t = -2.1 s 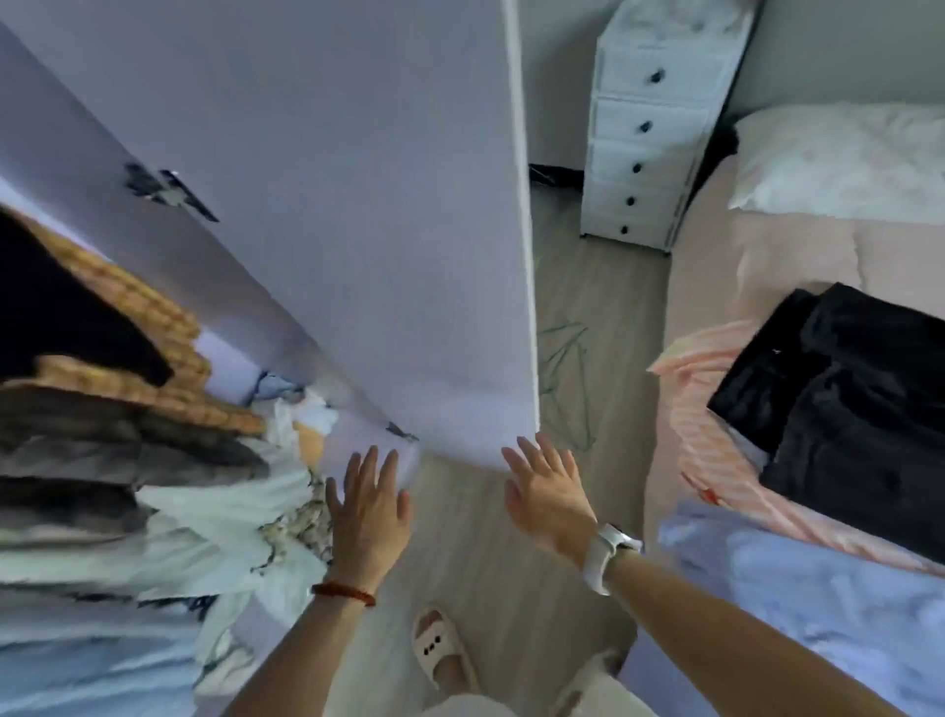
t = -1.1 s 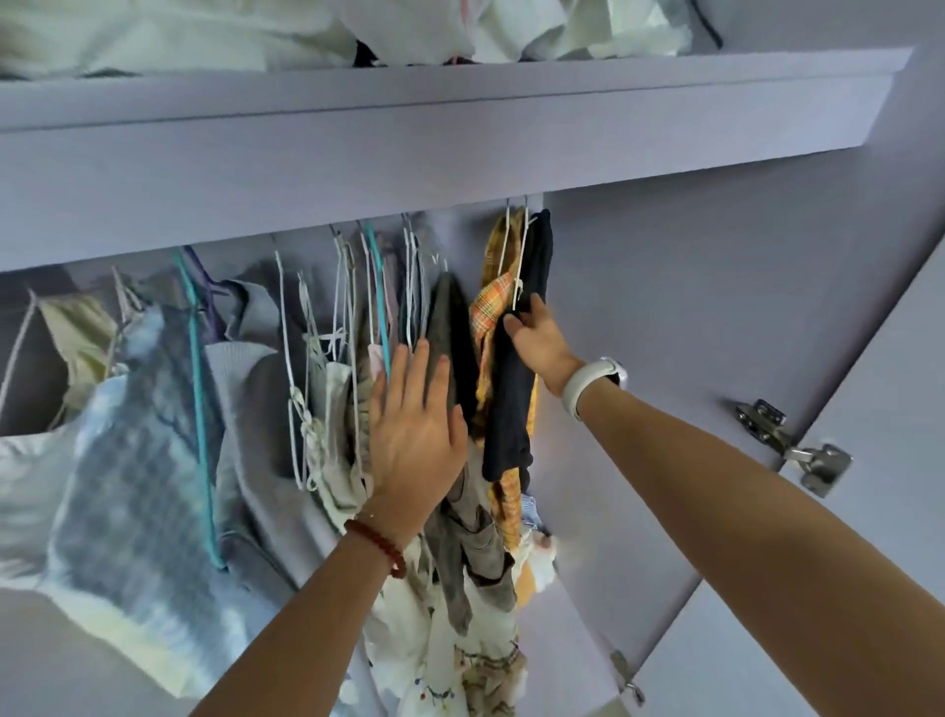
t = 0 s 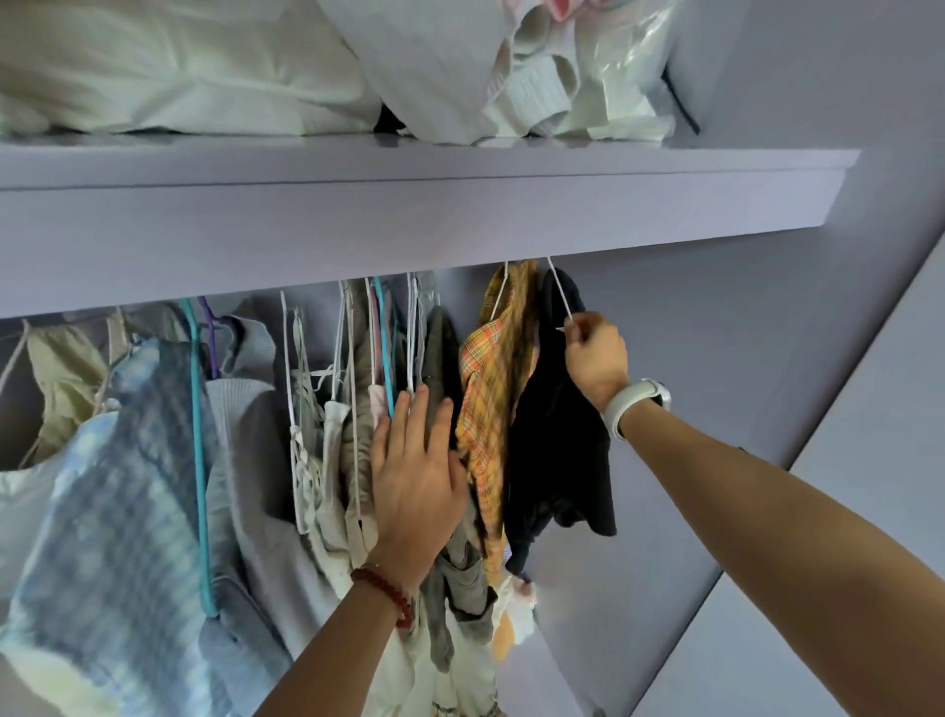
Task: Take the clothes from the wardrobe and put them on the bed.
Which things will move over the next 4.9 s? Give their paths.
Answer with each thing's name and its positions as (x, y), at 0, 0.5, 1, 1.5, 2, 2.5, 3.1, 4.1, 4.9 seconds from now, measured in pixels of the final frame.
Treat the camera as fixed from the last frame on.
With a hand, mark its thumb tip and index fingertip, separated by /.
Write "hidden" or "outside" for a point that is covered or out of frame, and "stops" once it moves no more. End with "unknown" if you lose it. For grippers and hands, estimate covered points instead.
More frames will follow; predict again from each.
black T-shirt on hanger: (558, 436) (580, 495) outside hidden hidden hidden hidden hidden hidden
yellow plaid shirt on hanger: (490, 392) (490, 392) (490, 392) (490, 392) (490, 392) (490, 392) (490, 392) (490, 392) (523, 414)
left hand: (445, 448)/(439, 403) (462, 469)/(464, 416) outside unknown
right hand: (574, 322)/(569, 323) (633, 479)/(624, 476) outside unknown

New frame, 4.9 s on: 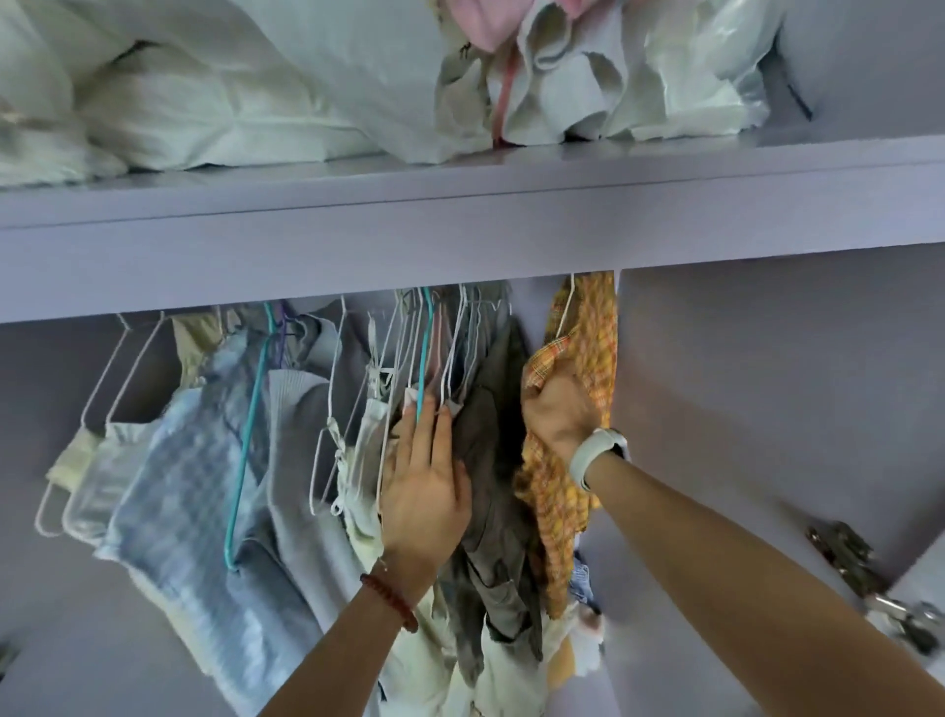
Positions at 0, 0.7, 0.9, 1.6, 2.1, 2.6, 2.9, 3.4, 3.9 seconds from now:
yellow plaid shirt on hanger: (569, 436) (636, 546) (672, 703) outside hidden hidden hidden hidden hidden
left hand: (454, 457)/(441, 408) (502, 496)/(505, 440) (575, 596)/(588, 543) outside unknown
right hand: (530, 385)/(561, 365) (721, 566)/(727, 532) (794, 710)/(783, 664) unknown

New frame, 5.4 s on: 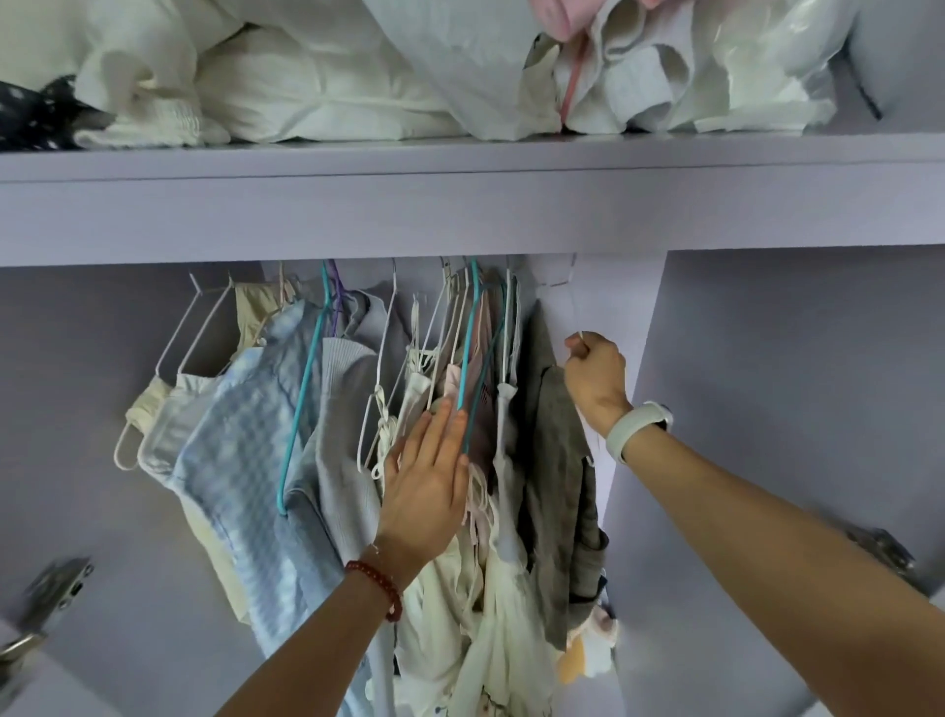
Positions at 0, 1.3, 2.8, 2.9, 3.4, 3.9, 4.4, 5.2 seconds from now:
camouflage trousers on hanger: (558, 480) outside hidden hidden hidden hidden hidden hidden
left hand: (463, 451)/(462, 408) outside unknown
right hand: (587, 356)/(567, 347) outside unknown

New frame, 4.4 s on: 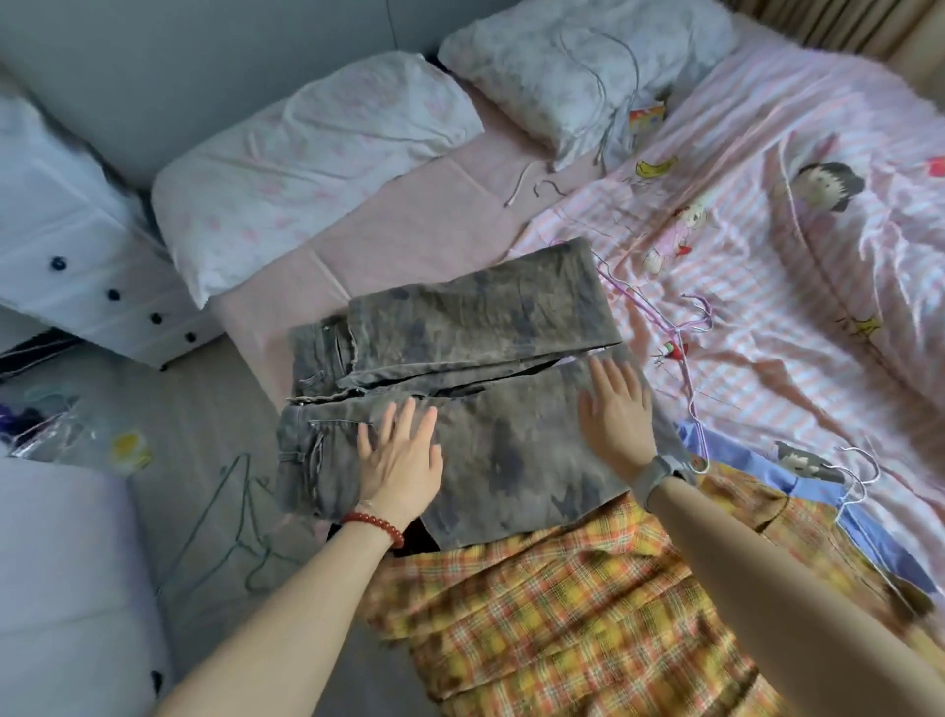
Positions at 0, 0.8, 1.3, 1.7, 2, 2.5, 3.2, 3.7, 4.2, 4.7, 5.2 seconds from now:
right hand: (582, 389)/(592, 355) outside unknown

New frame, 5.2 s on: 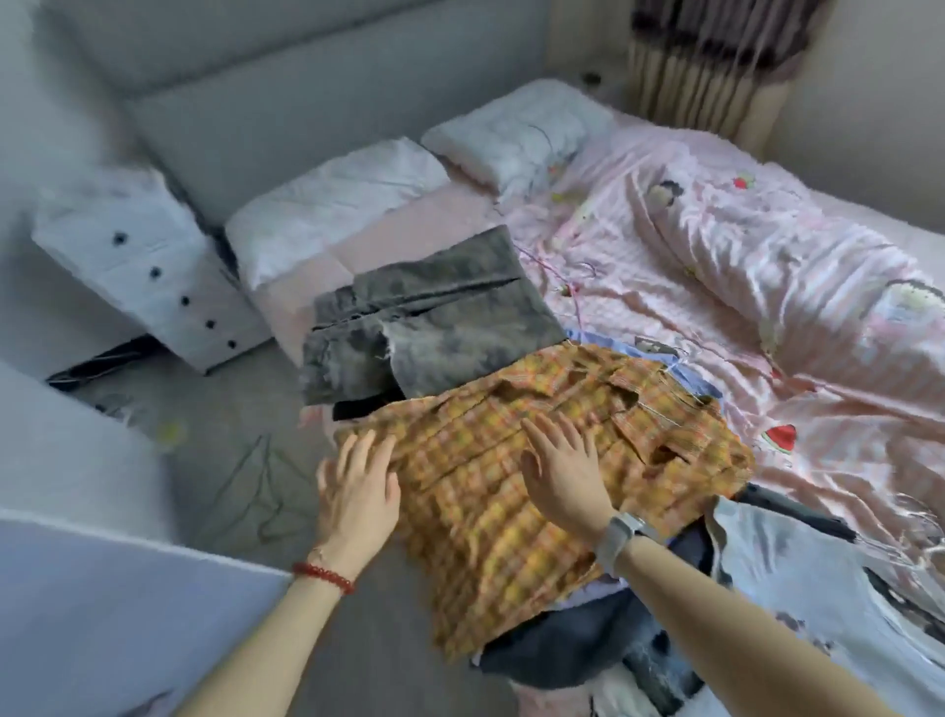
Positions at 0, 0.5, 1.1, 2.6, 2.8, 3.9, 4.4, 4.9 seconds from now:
white dress on teal hanger: outside outside outside outside (235, 669) (178, 332) (235, 189) (357, 245)
left hand: (390, 472)/(389, 436) outside unknown
right hand: (524, 452)/(522, 417) outside unknown

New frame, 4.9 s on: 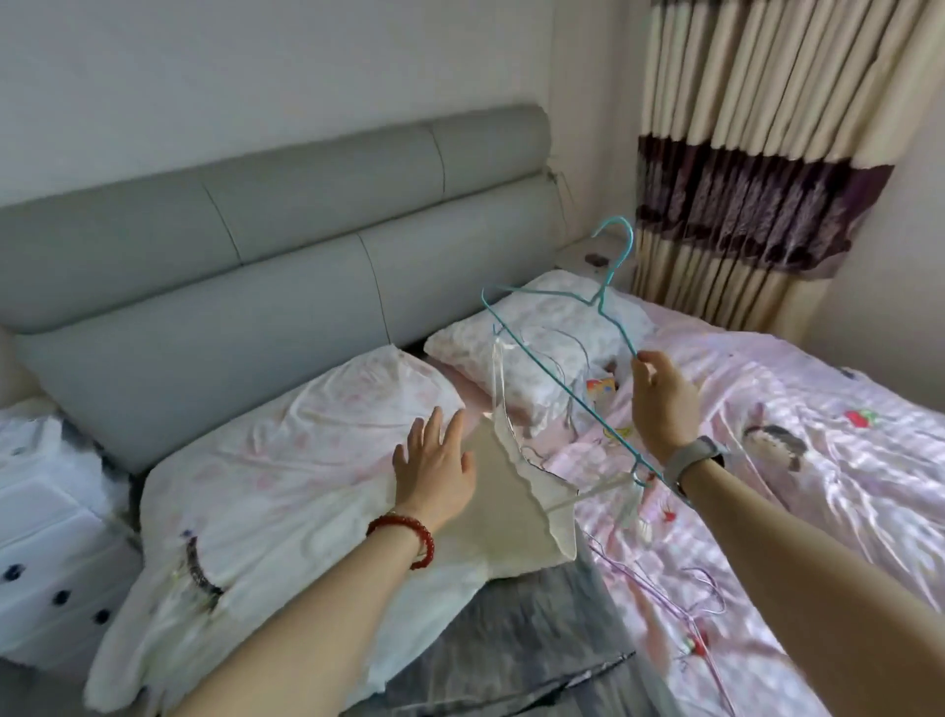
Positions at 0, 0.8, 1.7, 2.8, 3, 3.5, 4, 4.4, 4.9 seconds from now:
left hand: (465, 444)/(457, 402) (499, 533)/(496, 510) unknown
right hand: (641, 361)/(638, 356) (618, 494)/(627, 468) outside unknown

